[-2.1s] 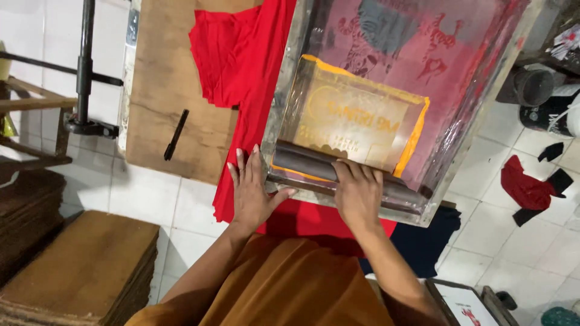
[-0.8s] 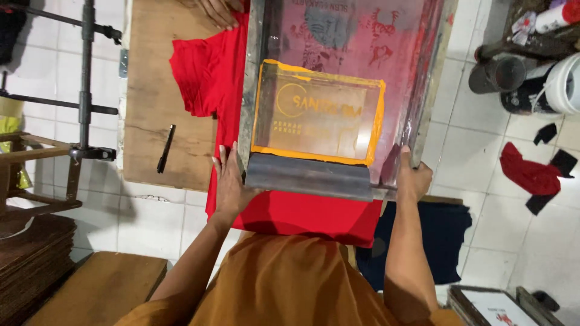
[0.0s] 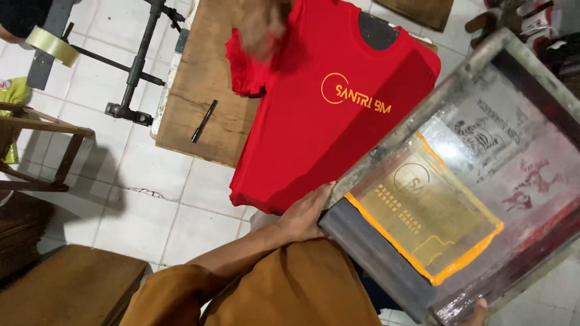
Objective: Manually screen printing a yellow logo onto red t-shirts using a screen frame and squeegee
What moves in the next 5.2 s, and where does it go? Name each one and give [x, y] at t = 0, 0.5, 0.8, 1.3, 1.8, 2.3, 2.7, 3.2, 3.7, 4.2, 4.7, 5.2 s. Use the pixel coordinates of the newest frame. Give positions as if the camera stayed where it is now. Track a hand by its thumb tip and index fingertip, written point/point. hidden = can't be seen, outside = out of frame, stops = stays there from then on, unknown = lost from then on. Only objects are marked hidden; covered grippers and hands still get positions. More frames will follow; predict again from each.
screen printing frame: [480, 186] [561, 275] [575, 293] [480, 174] [372, 84] [362, 85] [369, 84] [370, 88] [370, 82] [371, 81] [367, 83] [374, 74]
gray squeegee: [379, 263] [440, 318] outside [383, 244] [330, 168] [327, 170] [330, 171] [327, 173] [331, 163] [330, 166] [330, 166] [346, 143]
left hand: [330, 239]/[333, 183] [395, 296]/[409, 237] [406, 299]/[423, 244] [344, 223]/[340, 174] [296, 171]/[274, 123] [290, 168]/[271, 127] [295, 166]/[273, 123] [294, 168]/[273, 125] [293, 166]/[273, 122] [295, 167]/[273, 125] [292, 168]/[277, 122] [303, 157]/[273, 118]

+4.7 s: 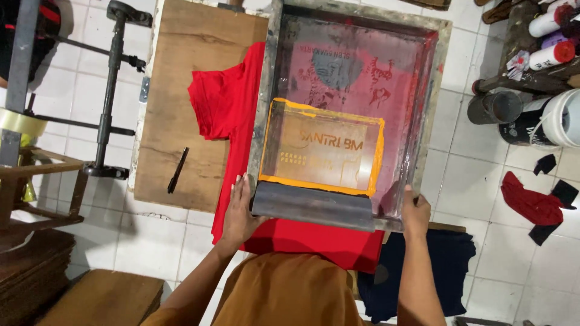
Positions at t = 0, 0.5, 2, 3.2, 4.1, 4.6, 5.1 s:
screen printing frame: [344, 116] [345, 115] [344, 112] [346, 113] [480, 220] outside [532, 312]
gray squeegee: [313, 207] [325, 188] [321, 189] [314, 205] [387, 304] outside outside
left hand: [271, 218]/[248, 175] [277, 213]/[242, 173] [278, 213]/[245, 172] [269, 220]/[245, 172] [337, 288]/[331, 239] outside/[420, 285] [351, 304]/[369, 255]
right hand: [410, 186]/[415, 192] [316, 199]/[312, 181] [317, 193]/[310, 183] [410, 183]/[415, 188] outside unknown

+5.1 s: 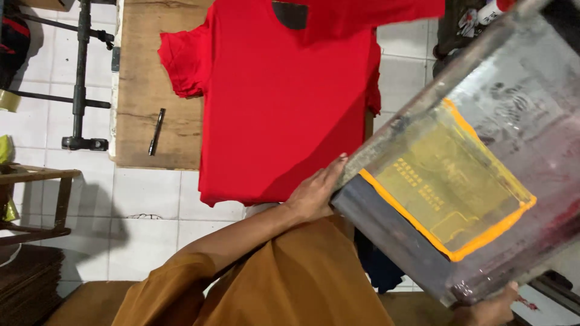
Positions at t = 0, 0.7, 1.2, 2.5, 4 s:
screen printing frame: [494, 158] [309, 54] [306, 48] [312, 55] [308, 63]
gray squeegee: [391, 237] [287, 151] [287, 137] [290, 145] [289, 145]
left hand: [340, 212]/[347, 155] [248, 167]/[215, 127] [247, 151]/[215, 114] stops

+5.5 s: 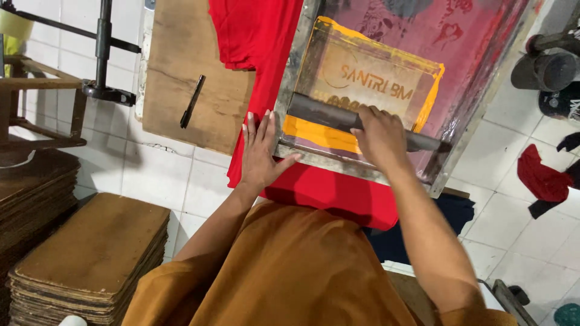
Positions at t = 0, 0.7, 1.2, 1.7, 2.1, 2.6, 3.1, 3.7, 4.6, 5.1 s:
screen printing frame: [403, 59] [401, 49] [402, 46] [402, 39] [399, 51] [403, 58] [399, 55] [404, 63] [574, 304] [573, 311]
gray squeegee: [364, 122] [392, 47] [380, 76] [391, 54] [349, 140] [338, 160] [338, 160] [338, 160] [421, 321] [429, 322]
left hand: [301, 158]/[272, 112] [301, 156]/[273, 114] [299, 160]/[272, 114] [299, 157]/[271, 113] [298, 158]/[271, 112] [292, 164]/[271, 112] [292, 165]/[272, 112] [284, 162]/[262, 113] [379, 282]/[401, 233] [394, 296]/[432, 260]
right hand: [354, 134]/[358, 112] [384, 50]/[392, 36] [378, 82]/[376, 62] [394, 64]/[385, 51] [351, 138]/[344, 128] [376, 96]/[414, 59] [392, 89]/[457, 55] [469, 143]/[446, 162] unknown

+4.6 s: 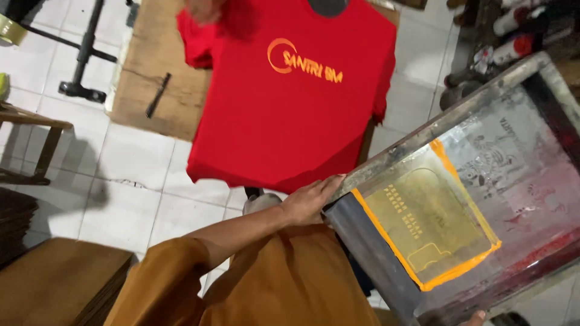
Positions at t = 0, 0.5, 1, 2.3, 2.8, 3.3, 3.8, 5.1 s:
screen printing frame: [480, 195] [502, 230] [482, 182] [320, 31] [319, 35] [322, 36] [323, 34] [318, 37]
gray squeegee: [373, 258] [390, 278] [359, 239] [285, 116] stops
left hand: [332, 232]/[341, 175] [348, 244]/[370, 194] [319, 199]/[332, 150] [241, 117]/[219, 72] [240, 122]/[220, 82] [240, 124]/[219, 83] [242, 120]/[220, 79] [242, 125]/[221, 83]

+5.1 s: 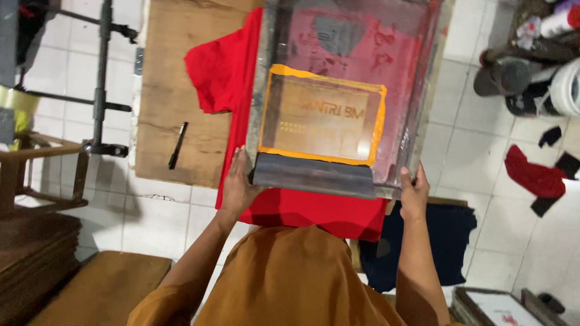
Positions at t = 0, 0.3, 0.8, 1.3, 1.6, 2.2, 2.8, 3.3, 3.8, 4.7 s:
screen printing frame: [344, 86] [348, 79] [346, 81] [349, 78] [348, 80] [349, 79] [344, 80] [344, 72] [341, 77] [334, 84]
gray squeegee: [314, 176] [314, 176] [314, 176] [314, 176] [314, 176] [314, 176] [315, 173] [330, 137] [346, 80] [354, 67]
left hand: [270, 187]/[244, 148] [269, 185]/[244, 147] [267, 186]/[248, 147] [266, 182]/[249, 147] [266, 182]/[248, 148] [264, 184]/[248, 147] [270, 186]/[248, 147] [281, 179]/[245, 143] [280, 176]/[244, 145] [279, 175]/[244, 145]
right hand: [403, 167]/[416, 156] [404, 167]/[417, 156] [402, 166]/[415, 155] [335, 109]/[376, 73] [312, 103]/[351, 53] [313, 99]/[356, 60] [317, 187]/[312, 169] [326, 147]/[324, 134] [354, 89]/[359, 80] [344, 74]/[344, 57]

